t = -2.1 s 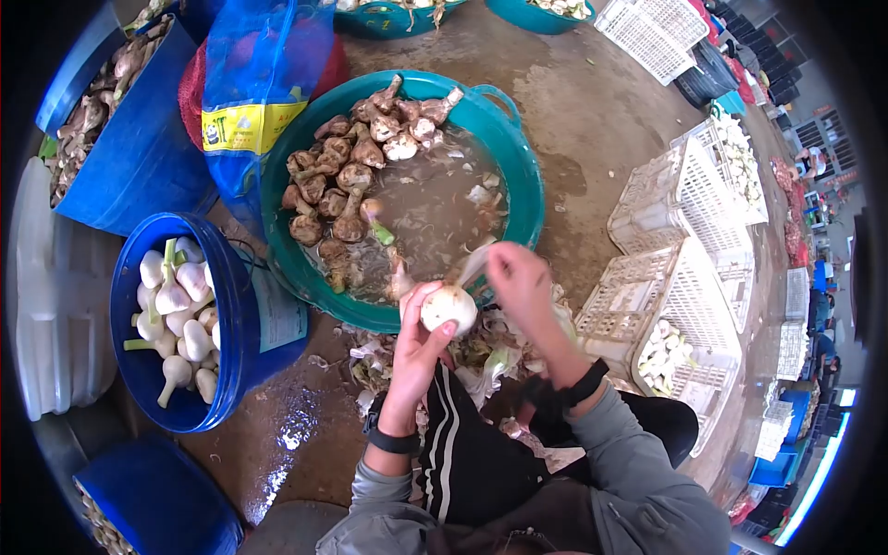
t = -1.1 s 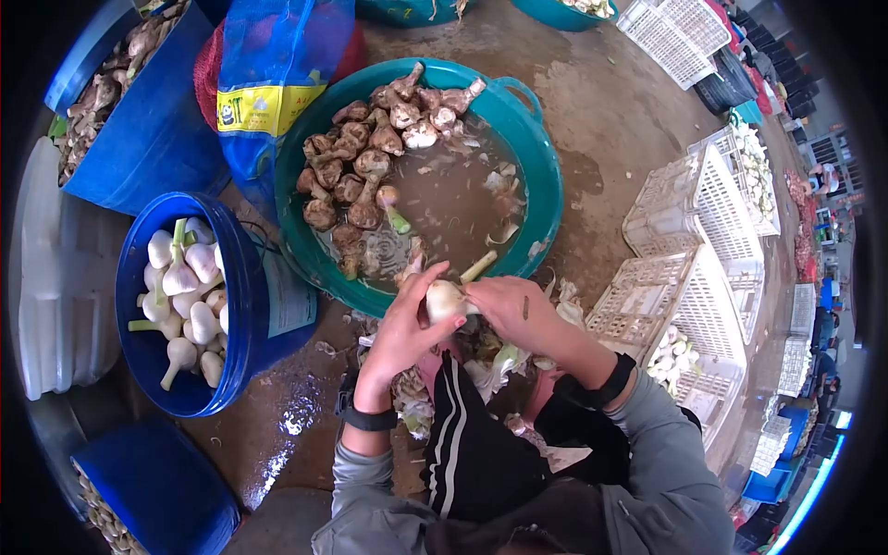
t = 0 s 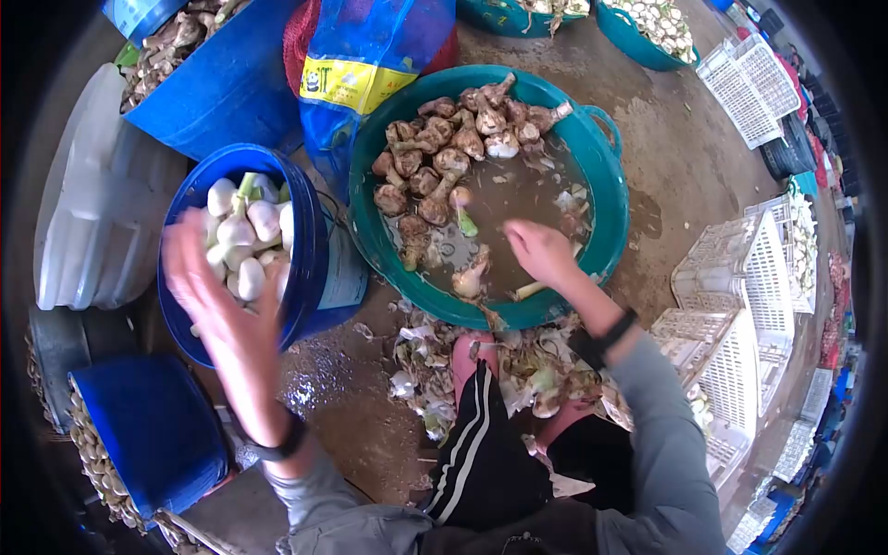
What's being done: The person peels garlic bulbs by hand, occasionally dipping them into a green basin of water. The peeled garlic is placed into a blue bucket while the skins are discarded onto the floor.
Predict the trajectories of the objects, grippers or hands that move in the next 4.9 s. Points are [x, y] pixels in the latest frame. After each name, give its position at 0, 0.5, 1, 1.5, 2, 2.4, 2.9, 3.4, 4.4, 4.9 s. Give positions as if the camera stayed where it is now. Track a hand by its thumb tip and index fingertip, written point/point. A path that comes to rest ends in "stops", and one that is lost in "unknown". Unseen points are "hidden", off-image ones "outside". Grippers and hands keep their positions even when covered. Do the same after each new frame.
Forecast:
white garlic bulb: [378, 297] [256, 322] stops
garlic bulb with green stem: [466, 222] [474, 272] [482, 293] [487, 309] [488, 313] [486, 319] [204, 251] [228, 176] stops
garlic bulb with pale stem: [470, 277] [470, 277] [470, 277] [470, 277] [470, 277] [470, 277] [472, 269] [491, 278] [494, 306] [492, 321]
left hand: [264, 263]/[206, 220] [463, 267]/[479, 254] [498, 300]/[479, 268] [471, 302]/[476, 270] [507, 333]/[496, 274] [509, 337]/[501, 292] [229, 261]/[184, 229] [481, 284]/[477, 262] [500, 317]/[492, 282] [479, 312]/[485, 277]
right hand: [514, 237]/[510, 229] [508, 277]/[497, 251] [519, 292]/[514, 278] [563, 291]/[562, 256] [523, 310]/[517, 299] [515, 321]/[509, 318] [493, 296]/[488, 290] [507, 267]/[480, 260] [519, 312]/[518, 298] [592, 296]/[600, 285]

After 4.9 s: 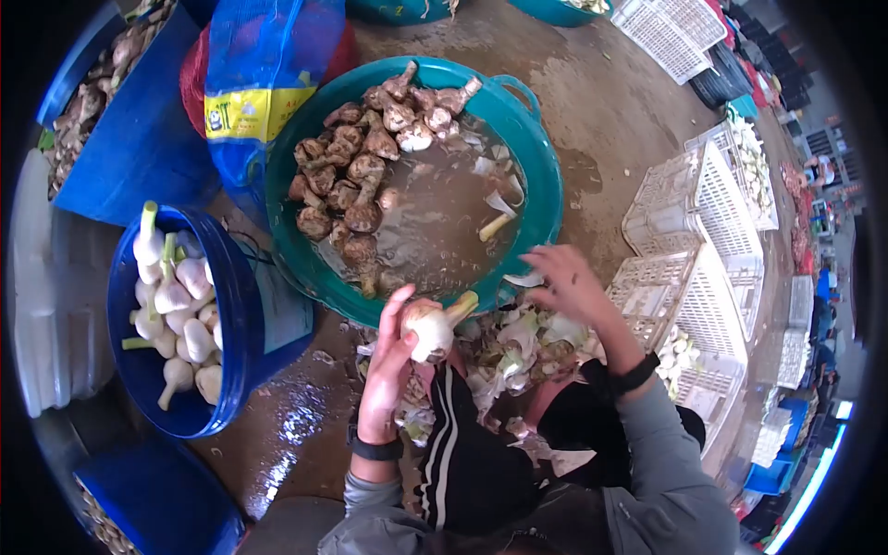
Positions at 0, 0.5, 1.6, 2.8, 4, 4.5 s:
garlic bulb with pale stem: [429, 330] [443, 347] [461, 305] [181, 375] stops
large garlic bulb with long stem: [359, 253] [359, 253] [359, 253] [395, 299] [409, 314] [426, 319]
left hand: [412, 325]/[412, 285] [458, 368]/[450, 316] [408, 310]/[416, 288] [390, 312]/[378, 279] [378, 327]/[390, 273] [435, 331]/[414, 283]
right hand: [538, 271]/[544, 257] [477, 349]/[481, 345] [528, 351]/[510, 340] [427, 293]/[408, 267] [458, 303]/[431, 276] [440, 301]/[438, 286]

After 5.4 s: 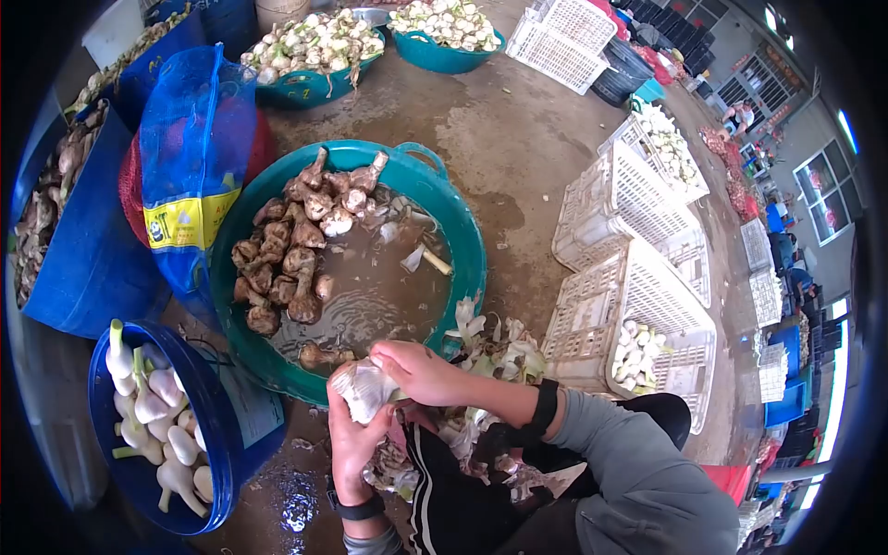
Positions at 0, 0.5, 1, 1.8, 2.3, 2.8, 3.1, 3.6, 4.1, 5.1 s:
large garlic bulb with long stem: [364, 390] [376, 387] [367, 383] [368, 380] [291, 396] [282, 402] [143, 411] [177, 411] stops
small garlic bulb: [315, 357] [315, 357] [315, 357] [315, 357] [315, 357] [315, 357] [315, 357] [331, 375] [345, 382] [357, 390]
left hand: [389, 408]/[356, 371] [387, 406]/[344, 375] [339, 397]/[362, 367] [352, 403]/[343, 371] [275, 435]/[274, 392] [249, 443]/[244, 393] [154, 443]/[116, 437] [311, 391]/[321, 366] [357, 389]/[319, 370] [356, 393]/[346, 367]
right hand: [378, 363]/[373, 360] [376, 346]/[362, 340] [480, 352]/[479, 345] [386, 365]/[382, 351] [458, 386]/[455, 382] [411, 409]/[403, 407] [365, 356]/[359, 347] [367, 361]/[346, 350] [361, 366]/[355, 356] [378, 384]/[360, 368]

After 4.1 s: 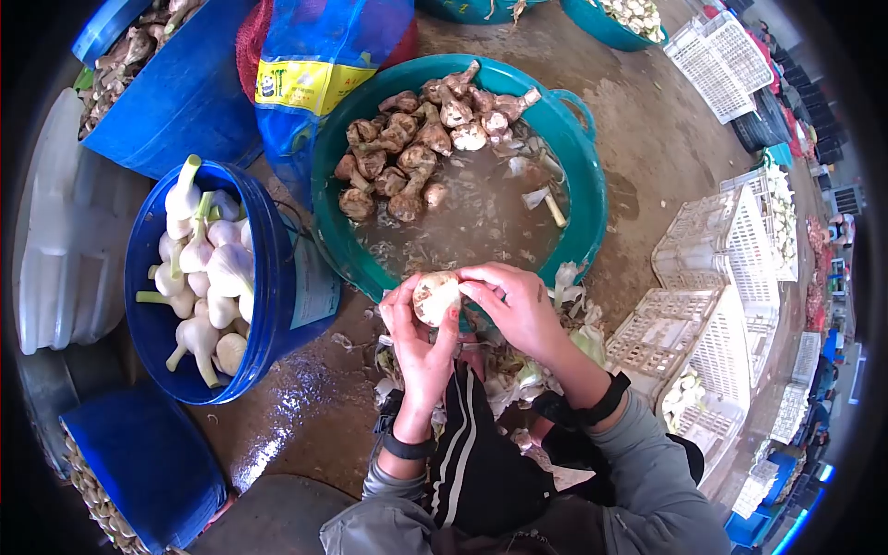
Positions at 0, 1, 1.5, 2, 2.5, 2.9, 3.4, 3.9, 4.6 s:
small garlic bulb: [437, 298] [448, 311] [451, 312] [463, 315] [479, 291] [478, 332] [213, 304] [230, 327] [230, 327]
pinkish garlic bulb with stem: [405, 205] [405, 205] [405, 205] [405, 205] [405, 205] [405, 205] [395, 187] [430, 269] [435, 303]
left hand: [451, 311]/[419, 275] [455, 315]/[447, 283] [457, 323]/[450, 292] [476, 331]/[459, 291] [471, 330]/[452, 287] [485, 348]/[477, 312] [326, 318]/[277, 263] [430, 289]/[404, 258] [447, 311]/[425, 279]
right hand: [470, 289]/[465, 276] [478, 314]/[468, 291] [484, 317]/[474, 295] [487, 309]/[486, 295] [496, 286]/[489, 287] [572, 255]/[556, 256] [414, 214]/[399, 201] [439, 276]/[436, 239] [467, 298]/[457, 281]

